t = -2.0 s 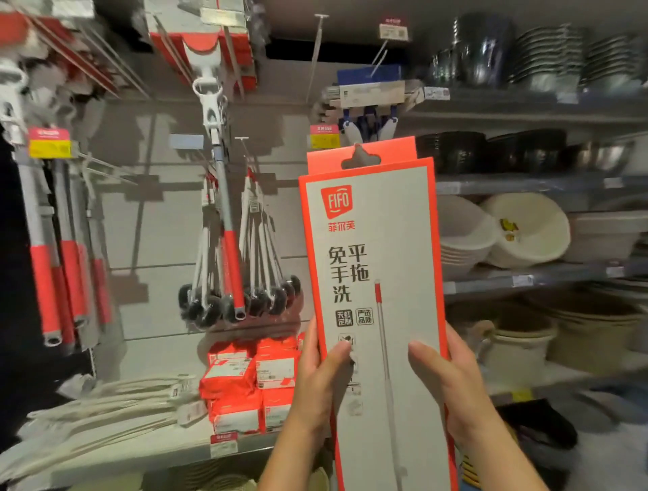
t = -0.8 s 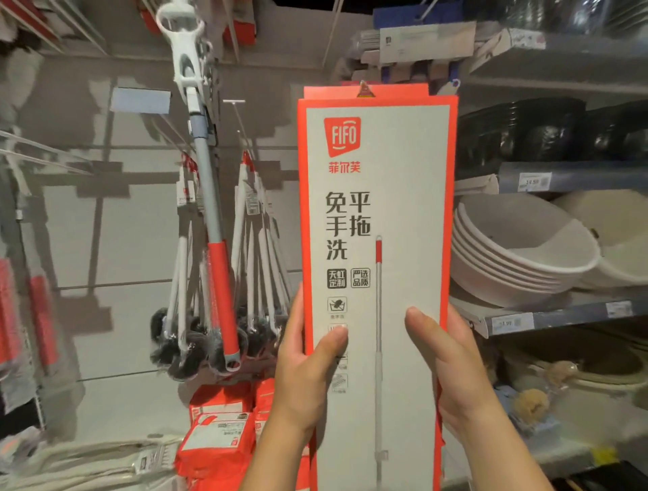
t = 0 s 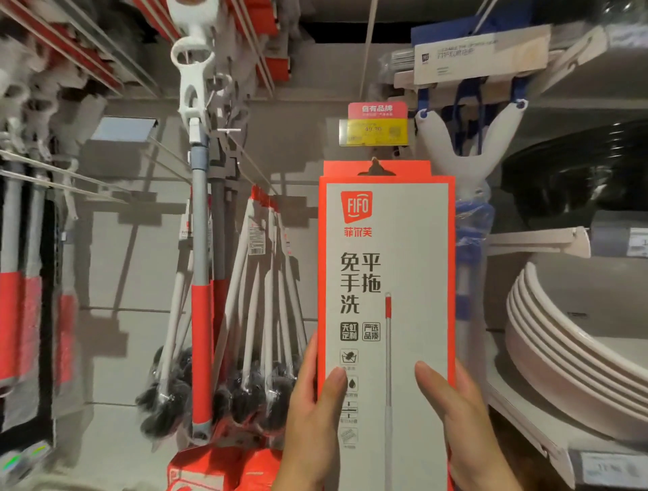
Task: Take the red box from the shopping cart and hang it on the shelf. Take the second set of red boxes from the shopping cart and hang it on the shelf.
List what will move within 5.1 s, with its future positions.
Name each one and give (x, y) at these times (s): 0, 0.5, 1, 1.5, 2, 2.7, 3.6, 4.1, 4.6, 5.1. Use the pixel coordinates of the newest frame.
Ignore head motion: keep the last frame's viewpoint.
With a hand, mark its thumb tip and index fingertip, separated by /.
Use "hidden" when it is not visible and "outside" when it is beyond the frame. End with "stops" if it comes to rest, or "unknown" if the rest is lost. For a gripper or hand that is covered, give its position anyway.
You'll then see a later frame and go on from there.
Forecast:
red and white mop box: (387, 359) (369, 319) (367, 307) (365, 307) (353, 309) (354, 309) (352, 316) stops
left hand: (357, 372)/(338, 324) (337, 317)/(327, 282) (337, 313)/(330, 282) (344, 294)/(336, 279) (338, 295)/(330, 283) (342, 324)/(337, 308) (407, 472)/(411, 443) unknown
right hand: (417, 365)/(411, 331) (388, 318)/(386, 293) (380, 310)/(380, 294) (378, 298)/(375, 288) (366, 300)/(370, 291) (367, 327)/(373, 322) outside unknown

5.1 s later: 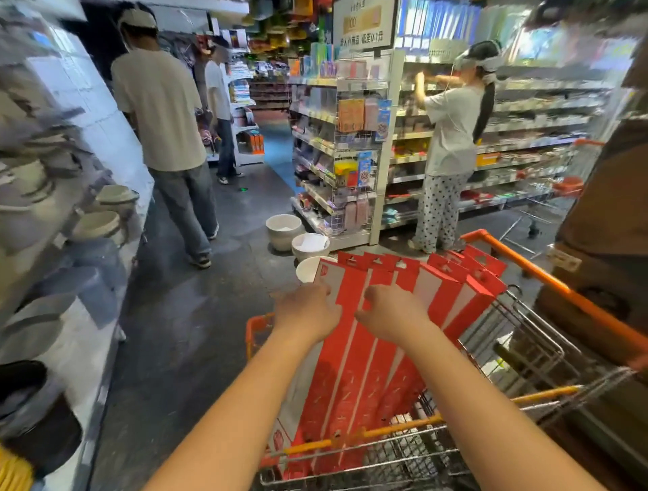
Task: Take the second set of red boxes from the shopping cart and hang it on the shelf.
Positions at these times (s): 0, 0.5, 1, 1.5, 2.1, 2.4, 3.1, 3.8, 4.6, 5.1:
red and white mop box: (319, 364) (319, 364) (319, 364) (324, 352) (324, 348) (311, 310) (223, 272) outside hidden hidden
left hand: (339, 300)/(330, 299) (322, 301)/(318, 297) (327, 288)/(319, 275) (332, 279)/(320, 280) (319, 300)/(318, 285) (303, 273)/(304, 264) (179, 232)/(173, 224) outside unknown
right hand: (355, 308)/(367, 304) (341, 308)/(352, 302) (336, 291)/(356, 283) (325, 300)/(360, 295) (323, 299)/(358, 298) (310, 262)/(344, 253) (214, 257)/(233, 218) outside unknown

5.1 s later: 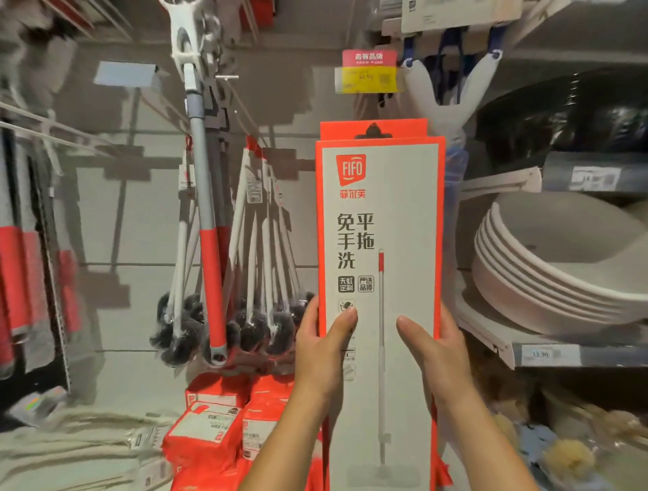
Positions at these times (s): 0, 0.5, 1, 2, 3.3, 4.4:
red and white mop box: (381, 319) (372, 257) (361, 245) (349, 245) (344, 249) (344, 249)
left hand: (357, 313)/(351, 294) (350, 242)/(346, 230) (344, 232)/(338, 222) (335, 243)/(335, 231) (325, 297)/(318, 285) (478, 474)/(460, 447)
right hand: (392, 315)/(406, 286) (385, 247)/(389, 229) (372, 240)/(377, 222) (357, 246)/(361, 235) (344, 299)/(355, 287) (503, 474)/(522, 459)

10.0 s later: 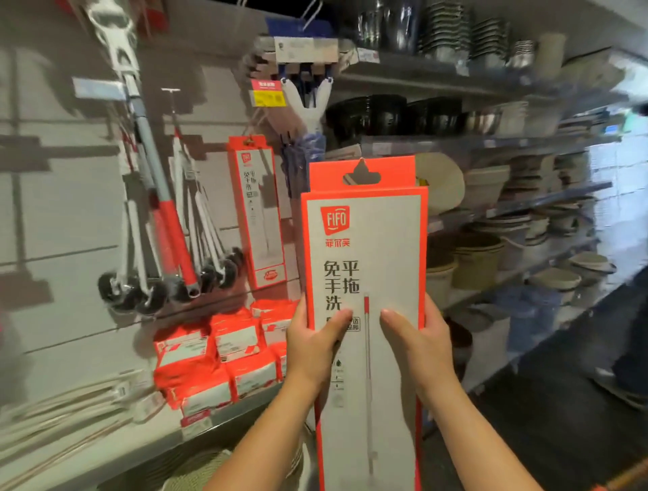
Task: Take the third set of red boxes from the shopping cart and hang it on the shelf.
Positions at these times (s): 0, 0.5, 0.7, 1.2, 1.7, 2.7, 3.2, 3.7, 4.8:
red and white mop box: (368, 349) (332, 304) (329, 283) (307, 257) (288, 243) (273, 195) (266, 209) (261, 211) (259, 214)
left hand: (353, 311)/(335, 292) (323, 267)/(308, 254) (326, 249)/(308, 238) (304, 228)/(290, 221) (279, 214)/(269, 207) (275, 168)/(261, 161) (268, 181)/(255, 175) (254, 186)/(246, 180) (269, 221)/(259, 214)
right hand: (380, 312)/(390, 284) (343, 266)/(347, 244) (343, 248)/(345, 230) (318, 226)/(319, 212) (294, 213)/(295, 202) (289, 165)/(284, 161) (277, 182)/(275, 177) (266, 188)/(266, 188) (286, 226)/(288, 226)

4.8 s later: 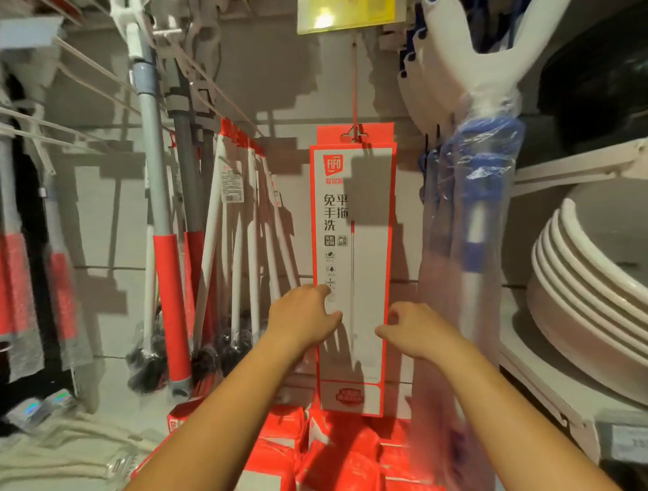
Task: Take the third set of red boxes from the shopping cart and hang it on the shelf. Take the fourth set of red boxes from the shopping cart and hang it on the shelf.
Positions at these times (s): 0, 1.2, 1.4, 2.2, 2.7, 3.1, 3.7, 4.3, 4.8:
left hand: (339, 307)/(330, 285) outside unknown
right hand: (377, 327)/(388, 323) outside unknown

